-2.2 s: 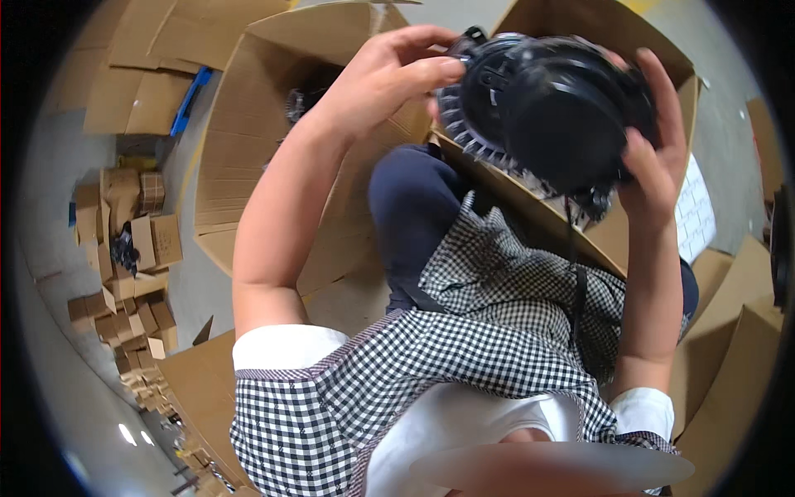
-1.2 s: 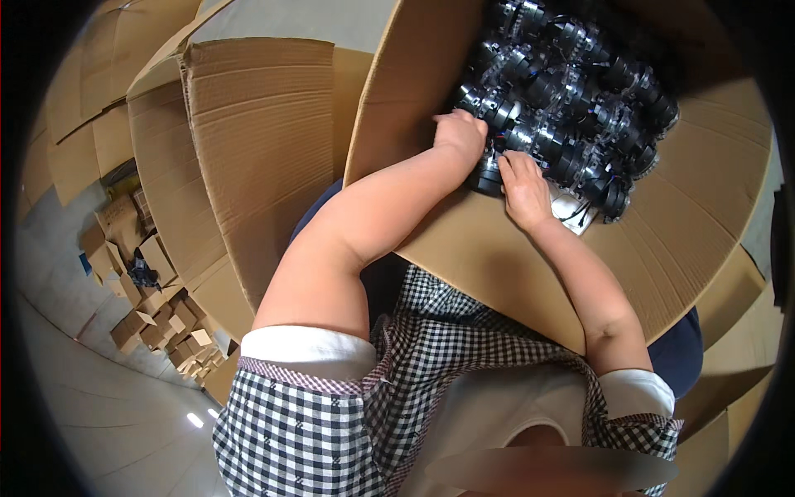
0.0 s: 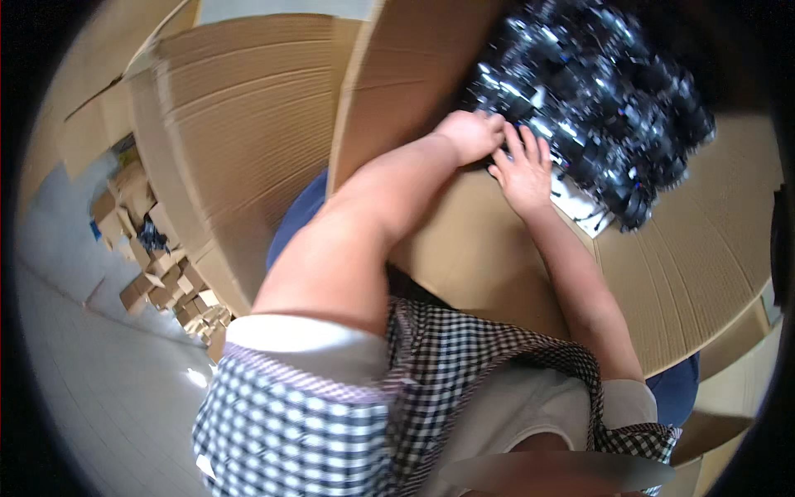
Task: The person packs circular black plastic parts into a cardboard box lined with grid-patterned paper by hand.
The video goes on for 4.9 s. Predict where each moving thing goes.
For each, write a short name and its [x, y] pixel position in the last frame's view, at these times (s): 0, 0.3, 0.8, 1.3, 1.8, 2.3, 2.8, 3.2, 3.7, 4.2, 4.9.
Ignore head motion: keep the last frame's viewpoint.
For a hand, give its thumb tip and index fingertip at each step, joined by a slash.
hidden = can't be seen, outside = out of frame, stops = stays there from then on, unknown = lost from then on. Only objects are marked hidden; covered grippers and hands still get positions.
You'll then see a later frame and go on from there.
round black plastic part with cable: hidden [262, 173] [262, 173] [286, 164] [301, 142] [259, 183] [258, 365] [598, 310] [576, 236] [573, 228] [578, 222]
round black plastic part with clear lens: hidden [258, 135] [258, 135] [258, 135] [280, 124] [232, 151] [220, 75] [667, 170] [542, 189] stops
left hand: [488, 144]/[492, 133] [536, 156]/[548, 145] [254, 160]/[253, 154] [329, 142]/[306, 127] [289, 120]/[302, 122] [238, 161]/[252, 154] [212, 136]/[222, 82] [633, 135]/[615, 108] [512, 176]/[528, 152] [525, 210]/[540, 195] [515, 211]/[517, 195]
right hand: [493, 168]/[496, 148] [529, 171]/[522, 147] [589, 222]/[591, 192] [605, 249]/[612, 228] [612, 256]/[619, 235] [576, 239]/[584, 222] [380, 413]/[626, 106] [614, 293]/[685, 212] [595, 222]/[592, 203] [579, 219]/[581, 210] [569, 223]/[574, 216]

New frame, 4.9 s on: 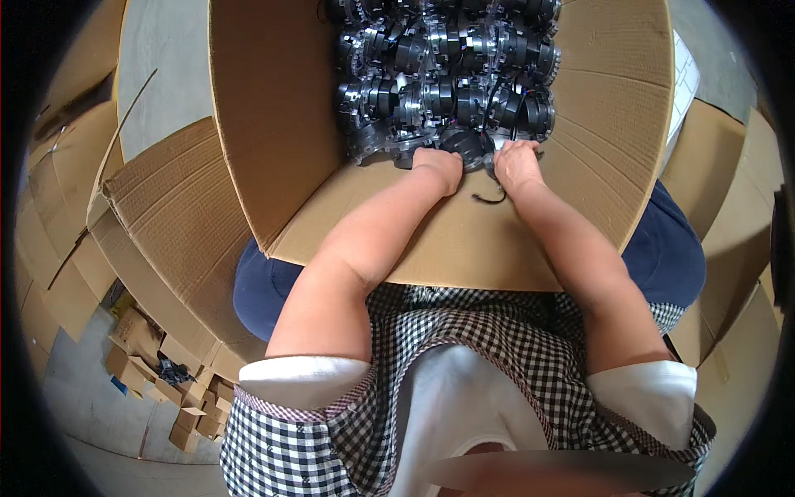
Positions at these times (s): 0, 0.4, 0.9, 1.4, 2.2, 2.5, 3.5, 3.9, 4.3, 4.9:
round black plastic part with cable: [512, 153] [508, 141] [532, 161] [532, 161] [532, 161] [532, 161] [532, 161] hidden hidden hidden
round black plastic part with clear lens: [461, 148] [451, 144] [484, 152] [484, 152] [484, 152] [484, 152] [484, 152] hidden hidden hidden
white grid-patterned paper sheet: [683, 87] [683, 87] [683, 87] [653, 88] outside outside outside outside outside outside
white grid-patterned paper sheet: hidden hidden hidden hidden [721, 126] [721, 126] [684, 87] [658, 109] [403, 110] [452, 80]
left hand: [451, 176]/[448, 163] [449, 158]/[438, 142] [463, 255]/[462, 237] [457, 257]/[452, 238] [507, 61]/[465, 14] [388, 50]/[383, 46] [435, 61]/[438, 84] [252, 41]/[390, 12] [136, 202]/[156, 158] [190, 173]/[198, 146]
right hand: [506, 160]/[509, 151] [483, 152]/[485, 143] [647, 67]/[654, 63] [588, 84]/[591, 89] [587, 173]/[596, 172] [681, 96]/[684, 80] [675, 126]/[668, 118] [586, 223]/[572, 220] [515, 199]/[513, 202] [541, 165]/[542, 163]

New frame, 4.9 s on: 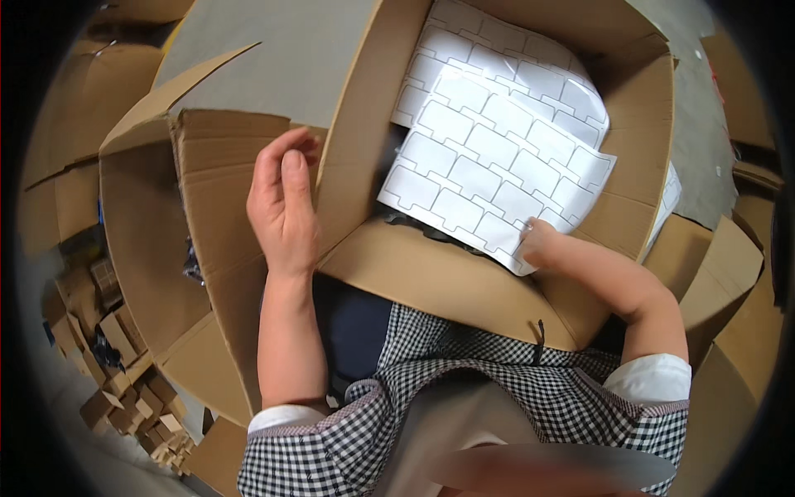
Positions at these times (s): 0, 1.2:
white grid-patterned paper sheet: [494, 171] [492, 145]
left hand: [295, 153]/[306, 133] [356, 161]/[355, 154]
right hand: [539, 259]/[539, 257] [540, 110]/[553, 90]

